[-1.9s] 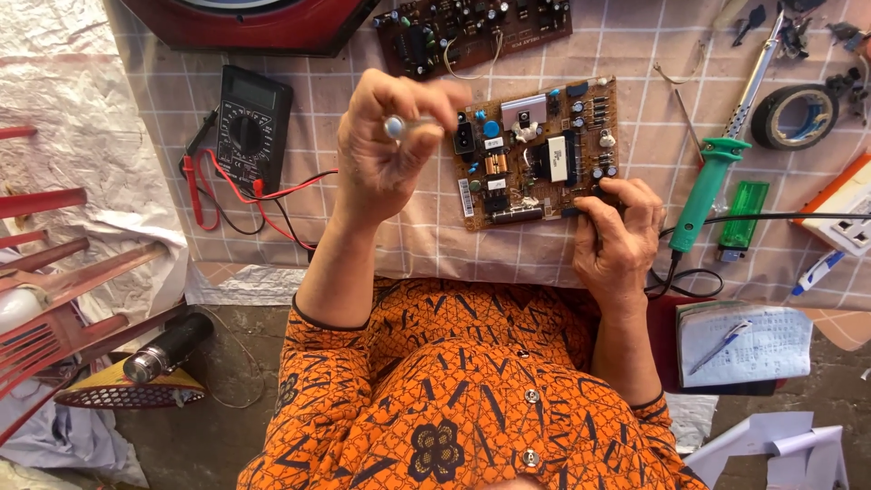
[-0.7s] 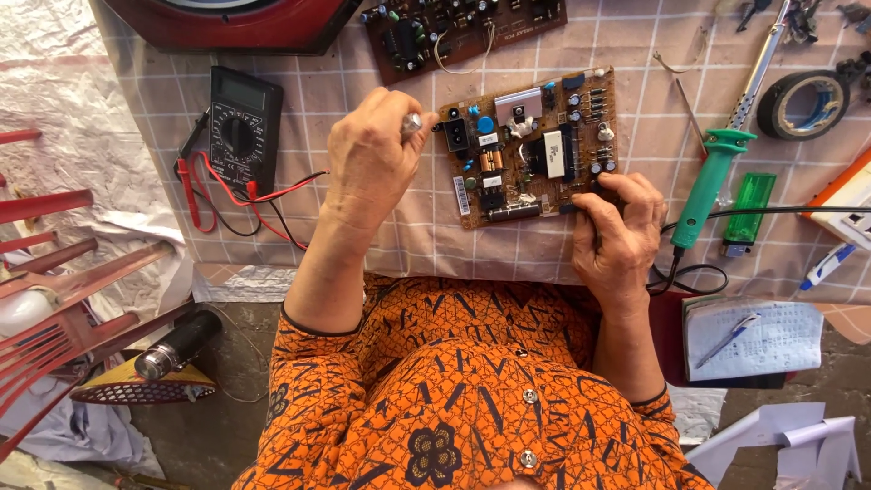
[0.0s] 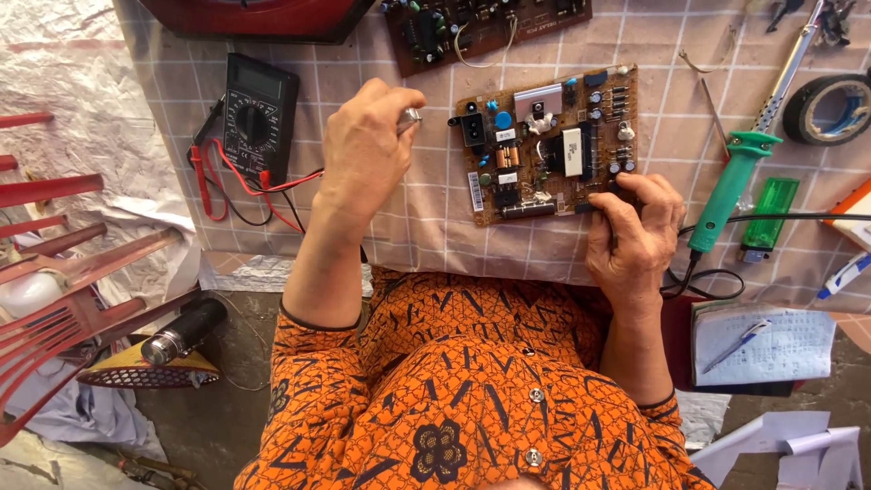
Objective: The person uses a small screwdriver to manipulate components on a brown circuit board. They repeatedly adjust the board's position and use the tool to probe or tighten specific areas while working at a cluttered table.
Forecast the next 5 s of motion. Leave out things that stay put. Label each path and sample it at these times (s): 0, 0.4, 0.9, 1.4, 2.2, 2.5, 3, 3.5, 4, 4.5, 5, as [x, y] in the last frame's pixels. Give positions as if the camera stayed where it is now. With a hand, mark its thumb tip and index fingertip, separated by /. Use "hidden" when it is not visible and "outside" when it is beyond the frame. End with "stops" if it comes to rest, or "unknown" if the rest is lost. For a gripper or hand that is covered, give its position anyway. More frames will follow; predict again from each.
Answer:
clear-handled tester screwdriver: [407, 121] [401, 128] [434, 201] [423, 196] [398, 216] [393, 225] [397, 244] [402, 249] [407, 240] [440, 141] [450, 102]
left hand: [416, 123]/[421, 101] [410, 126]/[413, 120] [480, 211]/[482, 167] [445, 161]/[441, 134] [355, 182]/[354, 171] [363, 198]/[357, 190] [390, 242]/[380, 226] [481, 231]/[475, 225] [479, 216]/[489, 205] [459, 128]/[445, 133] [454, 129]/[449, 123]
right hand: [596, 211]/[591, 197] [595, 210]/[588, 201] [567, 237]/[552, 232] [521, 202]/[512, 206] [494, 216]/[498, 207] [494, 218]/[498, 209] [495, 218]/[501, 214] [484, 220]/[487, 216] [482, 210]/[482, 194] [432, 146]/[425, 119] [459, 120]/[450, 86]

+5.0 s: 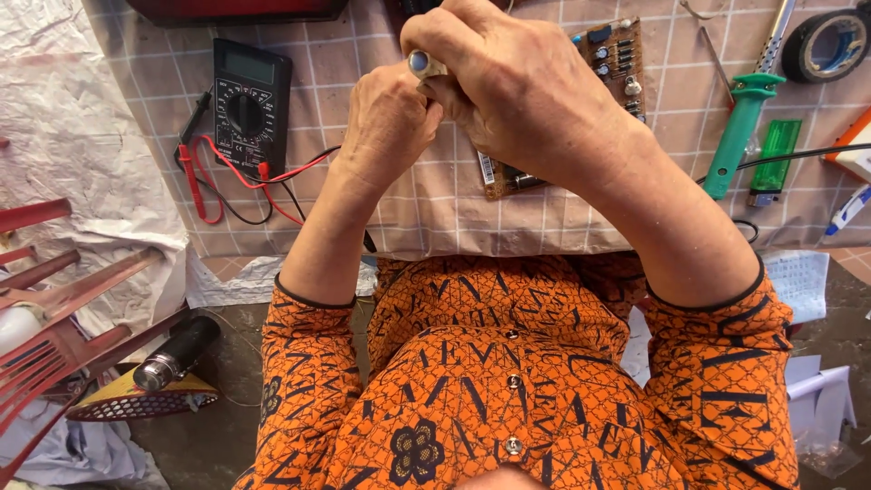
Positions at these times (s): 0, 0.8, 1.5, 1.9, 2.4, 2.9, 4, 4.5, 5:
clear-handled tester screwdriver: [426, 68] [434, 75] [442, 83] [436, 60] [428, 61] [429, 65] [430, 73] [443, 64] [425, 74]
light brown circuit board with white transformer: [578, 88] [578, 88] [578, 88] [578, 88] [578, 88] [582, 73] [576, 78] [576, 79] [560, 97]
left hand: [433, 101]/[428, 95] [458, 91]/[453, 59] [463, 85]/[459, 50] [469, 82]/[457, 20] [428, 75]/[394, 1] [436, 74]/[415, 22] [437, 86]/[417, 61] [384, 41]/[418, 37] [428, 83]/[459, 53]
right hand: [438, 82]/[423, 41] [437, 73]/[413, 54] [424, 94]/[447, 45] [612, 145]/[617, 120] [615, 180]/[612, 165] [599, 176]/[599, 152] stops

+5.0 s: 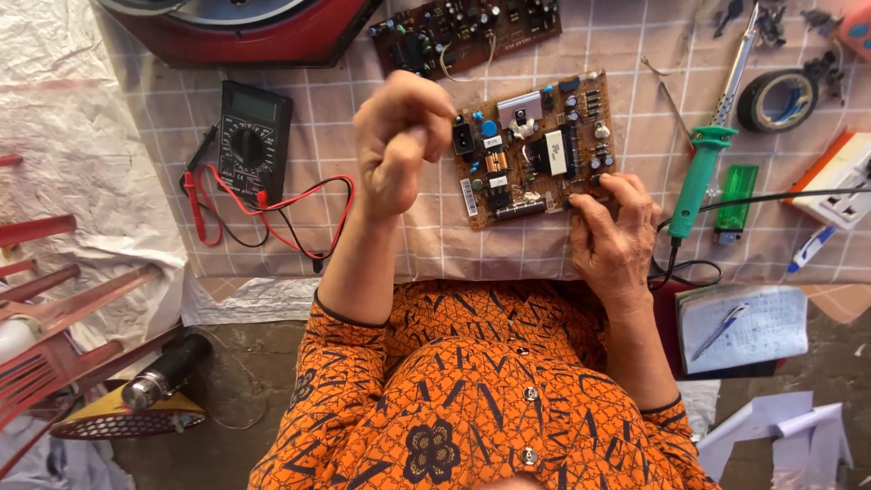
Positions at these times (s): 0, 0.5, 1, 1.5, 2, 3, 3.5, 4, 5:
clear-handled tester screwdriver: [421, 129] [407, 137] [398, 130] [391, 131] [383, 132] [401, 120] [402, 126] [422, 127] [421, 125]
left hand: [425, 133]/[450, 113] [421, 146]/[428, 123] [419, 123]/[441, 101] [390, 137]/[419, 165] [346, 128]/[367, 113] [391, 141]/[391, 104] [387, 139]/[404, 76] [439, 147]/[442, 125] [455, 146]/[423, 129]

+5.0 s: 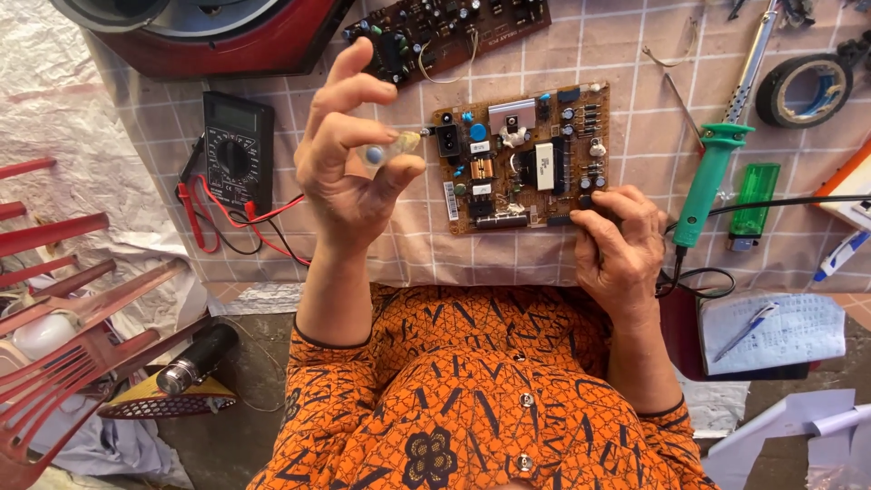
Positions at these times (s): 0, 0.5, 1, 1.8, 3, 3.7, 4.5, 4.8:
clear-handled tester screwdriver: [392, 147] [398, 147] [389, 136] [383, 132] [416, 145] [355, 148] [374, 143] [404, 158]
small metal screw: [426, 131] [426, 131] [427, 131] [423, 133] hidden [408, 152] [421, 138] [417, 143]
left hand: [427, 168]/[397, 150] [401, 165]/[429, 136] [379, 156]/[401, 84] [375, 138]/[394, 92] [432, 144]/[429, 137] [399, 139]/[396, 105] [357, 151]/[361, 102] [425, 176]/[416, 117]

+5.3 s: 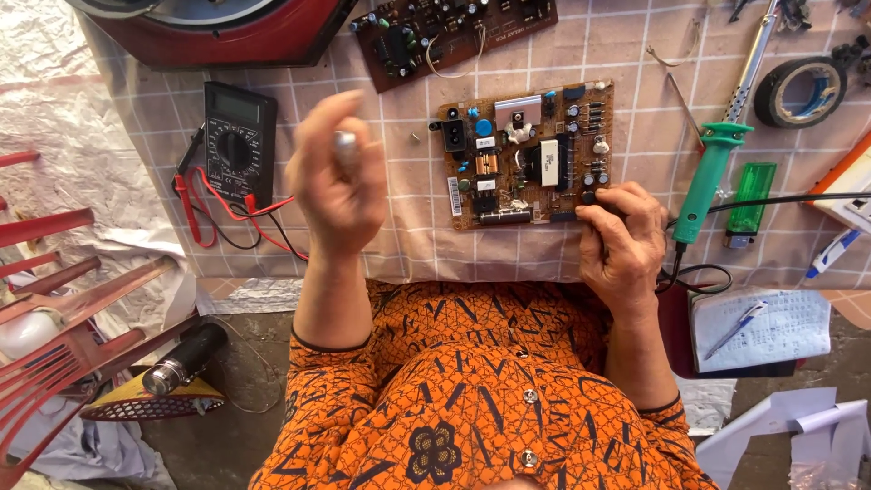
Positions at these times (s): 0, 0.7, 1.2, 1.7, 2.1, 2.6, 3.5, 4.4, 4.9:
clear-handled tester screwdriver: [346, 152] [397, 136] [417, 139] [426, 140] [358, 139] [370, 125] [378, 140] [378, 145] [428, 91]
small metal screw: [415, 137] [415, 137] [415, 137] [415, 137] [415, 137] [415, 137] [434, 128] hidden hidden
left hand: [372, 133]/[357, 101] [417, 127]/[417, 121] [437, 126]/[438, 125] [435, 135]/[441, 128] [407, 138]/[397, 95] [357, 106]/[361, 82] [369, 144]/[381, 102] [400, 119]/[411, 102] [433, 87]/[432, 65]

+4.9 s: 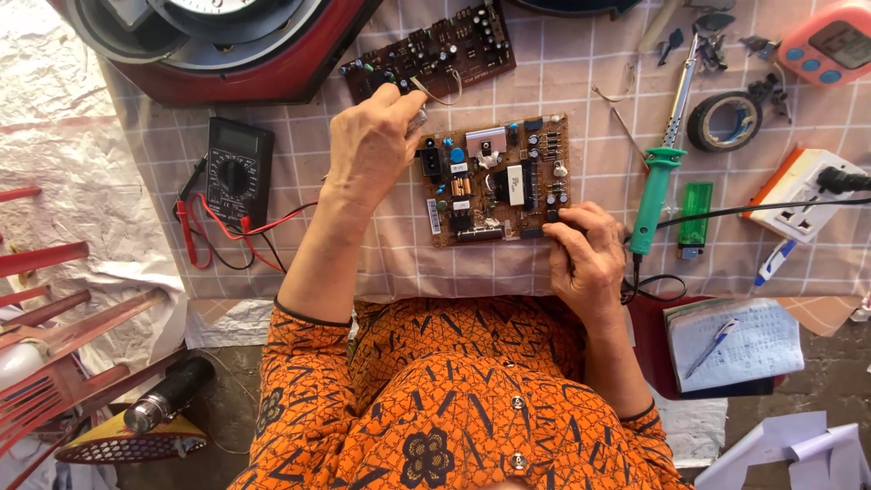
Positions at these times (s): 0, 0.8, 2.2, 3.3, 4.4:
clear-handled tester screwdriver: [415, 122] [393, 160] [389, 153] [387, 136] [371, 142]
left hand: [419, 119]/[418, 100] [407, 159]/[414, 148] [411, 152]/[406, 157] [410, 149]/[403, 159] [371, 137]/[367, 91]

